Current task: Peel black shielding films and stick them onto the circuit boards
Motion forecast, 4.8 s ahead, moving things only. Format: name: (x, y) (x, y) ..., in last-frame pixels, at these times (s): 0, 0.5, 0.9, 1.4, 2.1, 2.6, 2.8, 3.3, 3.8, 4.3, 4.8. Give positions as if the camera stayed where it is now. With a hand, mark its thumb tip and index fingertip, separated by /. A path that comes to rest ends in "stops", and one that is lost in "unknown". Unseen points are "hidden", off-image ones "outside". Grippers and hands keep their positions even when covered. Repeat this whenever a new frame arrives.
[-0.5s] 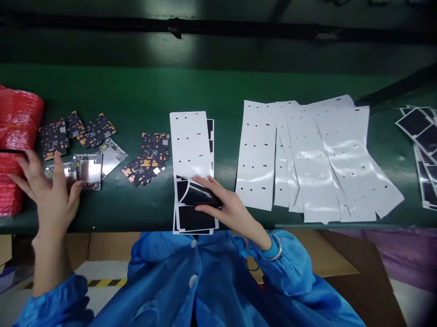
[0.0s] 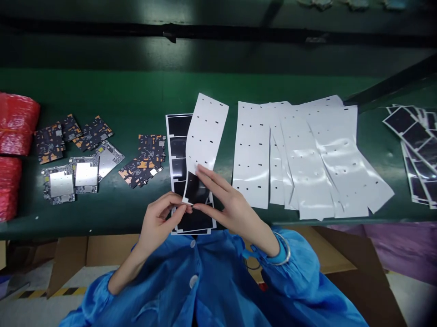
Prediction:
white backing sheet: (204, 148) (200, 150) (200, 150) (203, 151) (217, 138) stops
black shielding film: (197, 190) (188, 187) (192, 190) (199, 190) (187, 185) (217, 166) (234, 165) (239, 164) (228, 183) (197, 205) (204, 210)
dark circuit board: (152, 147) (152, 147) (152, 147) (152, 147) (152, 147) (152, 147) (152, 147) (130, 135) (164, 174) (169, 203) (179, 203)
left hand: (186, 205)/(187, 210) (185, 201)/(184, 203) (190, 203)/(190, 210) (192, 201)/(192, 212) (197, 221)/(201, 200) (164, 162)/(137, 141) (148, 138)/(131, 137) (120, 143)/(138, 127) (171, 194)/(171, 165) (192, 235)/(157, 165) (195, 241)/(169, 166)
right hand: (196, 205)/(194, 168) (196, 206)/(181, 198) (197, 205)/(189, 204) (209, 195)/(205, 199) (227, 189)/(221, 182) (236, 175)/(239, 177) (251, 176)/(253, 177) (255, 175)/(259, 176) (245, 179)/(251, 185) (225, 205)/(235, 210) (236, 206)/(247, 213)

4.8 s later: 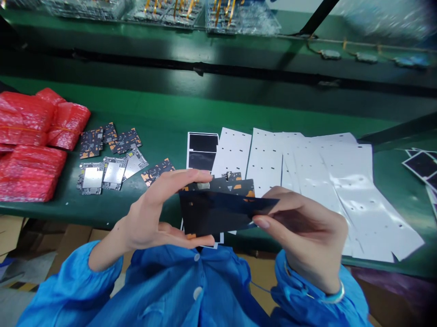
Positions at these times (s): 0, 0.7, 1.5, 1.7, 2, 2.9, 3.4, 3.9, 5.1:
white backing sheet: (231, 158) (231, 158) (231, 158) (231, 158) (231, 158) (243, 176) (263, 176) stops
backing sheet with black films: (202, 159) (202, 159) (202, 159) (202, 159) (202, 159) (202, 159) (213, 179) (212, 183) (220, 182)
black shielding film: (224, 212) (233, 213) (234, 216) (234, 217) (235, 215) (225, 112) stops
dark circuit board: (218, 193) (235, 191) (238, 191) (238, 192) (236, 193) (225, 112) stops
black shielding film: (201, 202) (201, 202) (201, 202) (201, 202) (201, 202) (201, 202) (201, 202) (213, 194) (223, 199)
black shielding film: (204, 177) (204, 177) (204, 177) (204, 177) (204, 177) (204, 177) (204, 177) (210, 180) (221, 178)
black shielding film: (201, 160) (201, 160) (201, 160) (201, 160) (201, 160) (201, 160) (201, 160) (207, 163) (219, 159)
black shielding film: (203, 143) (203, 143) (203, 143) (203, 143) (203, 143) (203, 143) (203, 143) (205, 144) (219, 142)
left hand: (210, 240)/(209, 169) (213, 245)/(217, 170) (222, 247)/(221, 164) (222, 251)/(224, 165) (224, 252)/(226, 164) (198, 164)/(203, 140) (192, 198)/(208, 179) (179, 217)/(187, 209) (200, 215)/(193, 200)
right hand: (250, 215)/(260, 220) (256, 219)/(269, 223) (257, 216)/(271, 220) (260, 218)/(273, 221) (260, 218)/(274, 223) (224, 220)/(220, 195) (200, 233)/(209, 181) (213, 204)/(207, 186) (234, 201)/(230, 204)

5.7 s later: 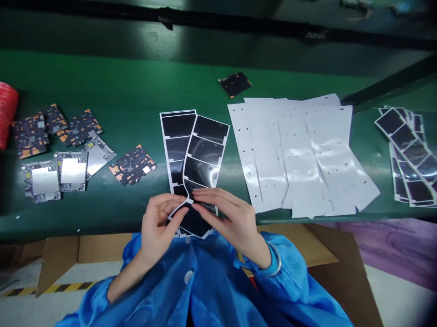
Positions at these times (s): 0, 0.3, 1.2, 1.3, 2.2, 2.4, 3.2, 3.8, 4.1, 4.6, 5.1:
backing sheet with black films: (201, 174) (202, 174) (189, 170) stops
black shielding film: (196, 192) (196, 192) (186, 200) (187, 199) (223, 177) (217, 187) (184, 228) (177, 230) (179, 226) (185, 224) (198, 179)
dark circuit board: (132, 165) (132, 165) (132, 165) (132, 165) (147, 189) (141, 189) hidden hidden hidden (181, 201) (198, 179)
black shielding film: (201, 173) (202, 174) (190, 164) stops
black shielding film: (206, 151) (205, 152) (188, 143) stops
black shielding film: (211, 130) (210, 131) (186, 121) stops
left hand: (184, 210)/(177, 199) (187, 212)/(183, 199) (188, 216)/(191, 213) (170, 202)/(172, 189) (133, 191)/(152, 176) (137, 201)/(142, 175) (168, 246)/(146, 178) (173, 247)/(144, 177) (173, 248)/(146, 177) (173, 246)/(144, 175) (186, 196)/(187, 170)
right hand: (197, 206)/(193, 202) (197, 206)/(190, 208) (204, 193)/(210, 192) (204, 191)/(212, 198) (238, 181)/(246, 185) (232, 185)/(240, 192) (218, 208)/(228, 210) (220, 208)/(236, 219) (221, 209)/(235, 215) (220, 209)/(235, 215) (209, 188)/(216, 185)

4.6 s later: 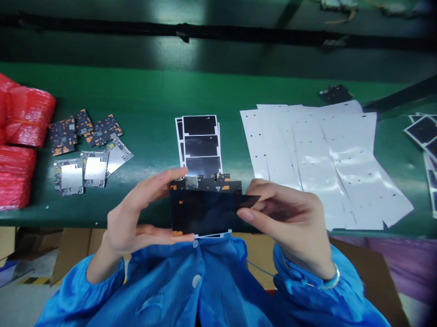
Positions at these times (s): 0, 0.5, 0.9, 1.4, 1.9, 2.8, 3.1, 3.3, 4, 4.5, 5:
backing sheet with black films: (203, 166) (203, 166) (205, 170) (201, 175) (200, 176) (195, 173) (208, 181) stops
black shielding film: (210, 212) (214, 178) (205, 90) stops
dark circuit board: (206, 192) (214, 178) (205, 90) stops
black shielding film: (203, 166) (203, 166) (203, 166) (203, 166) (202, 174) (248, 150) (197, 176) (223, 171) (269, 164) (251, 169) (262, 177)
circuit board with silver shield: (95, 169) (95, 169) (95, 169) (95, 169) (95, 169) (95, 169) (95, 169) (95, 169) (95, 169) (107, 167) (134, 162)
black shielding film: (201, 146) (201, 146) (201, 146) (200, 147) (198, 152) (197, 147) (215, 149) stops
circuit board with silver shield: (117, 155) (117, 155) (117, 155) (117, 155) (117, 155) (117, 155) (117, 155) (117, 155) (135, 159) (146, 162) (144, 159)
black shielding film: (200, 125) (200, 125) (200, 125) (198, 127) (196, 130) (199, 124) (220, 132) stops
left hand: (187, 240)/(169, 170) (201, 194)/(202, 171) (190, 151)/(180, 140) (196, 186)/(194, 189) (197, 193)/(201, 195) (184, 190)/(187, 179) (204, 196)/(206, 190) (211, 197)/(203, 200) (162, 132)/(146, 122) (150, 165)/(136, 138) (146, 180)/(142, 158)
right hand: (234, 210)/(249, 215) (222, 190)/(228, 188) (198, 201)/(206, 165) (206, 194)/(200, 178) (205, 186)/(200, 191) (249, 163)/(246, 165) (236, 173)/(234, 163) (242, 173)/(241, 178) (279, 181)/(287, 181) (267, 184)/(272, 184) (267, 184)/(272, 185)

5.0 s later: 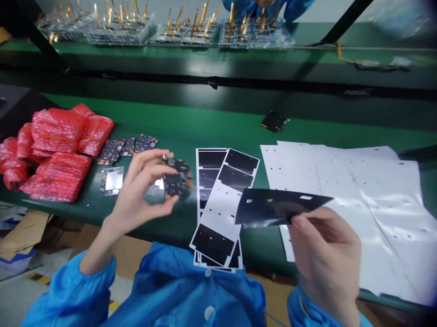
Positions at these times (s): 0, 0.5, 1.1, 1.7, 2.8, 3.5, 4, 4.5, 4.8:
black shielding film: (281, 207) (233, 220) (242, 220) (236, 200) (272, 122) stops
circuit board with silver shield: (176, 178) (227, 201) (236, 201) (241, 198) (272, 122) stops
black shielding film: (236, 178) (236, 178) (236, 178) (236, 178) (238, 178) (239, 185) (275, 170) (221, 200) (235, 192)
circuit board with silver shield: (159, 183) (159, 183) (159, 183) (159, 183) (159, 183) (159, 183) (159, 183) (159, 183) (175, 179)
black shielding film: (242, 161) (242, 161) (242, 161) (242, 161) (238, 159) (232, 169) (224, 162) stops
left hand: (176, 194)/(178, 175) (214, 239)/(186, 182) (221, 240)/(191, 177) (214, 226)/(221, 220) (225, 197)/(227, 199) (228, 202)/(232, 205) (207, 195)/(211, 189) (214, 220)/(216, 214) (175, 190)/(182, 167)
right hand: (287, 215)/(292, 218) (256, 226)/(268, 230) (265, 227)/(277, 232) (264, 215)/(260, 218) (237, 197)/(230, 190) (241, 197)/(232, 200) (280, 180)/(272, 182) (237, 200)/(241, 204) (253, 201)/(255, 205)

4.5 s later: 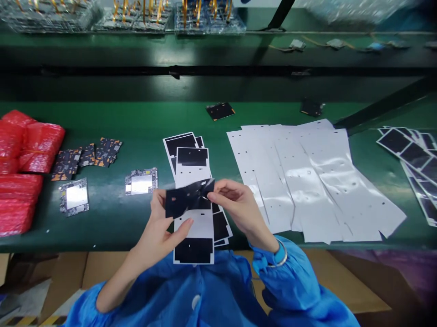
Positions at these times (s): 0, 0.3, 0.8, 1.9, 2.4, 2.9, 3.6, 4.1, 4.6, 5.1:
backing sheet with black films: (193, 207) (193, 207) (193, 207) (193, 207) (193, 207) (193, 207) (191, 206) (190, 201) (200, 214) (185, 208)
black shielding film: (190, 197) (201, 187) (217, 189) (199, 223) (204, 224) (213, 223) (195, 106) stops
circuit board with silver shield: (141, 183) (142, 184) (142, 184) hidden hidden (209, 202) (195, 106) stops
black shielding film: (193, 156) (193, 156) (193, 156) (193, 156) (193, 156) (193, 156) (192, 157) (191, 159) (198, 173) (211, 160)
left hand: (188, 218)/(191, 211) (150, 194)/(152, 169) (145, 193)/(155, 180) unknown
right hand: (206, 194)/(211, 197) (221, 191)/(222, 195) (241, 191)/(238, 193) (226, 214)/(237, 219) (229, 215)/(243, 220) (231, 215)/(246, 222) (186, 231)/(190, 186) (191, 238)/(188, 196) (206, 187)/(199, 188) (221, 167)/(217, 167)

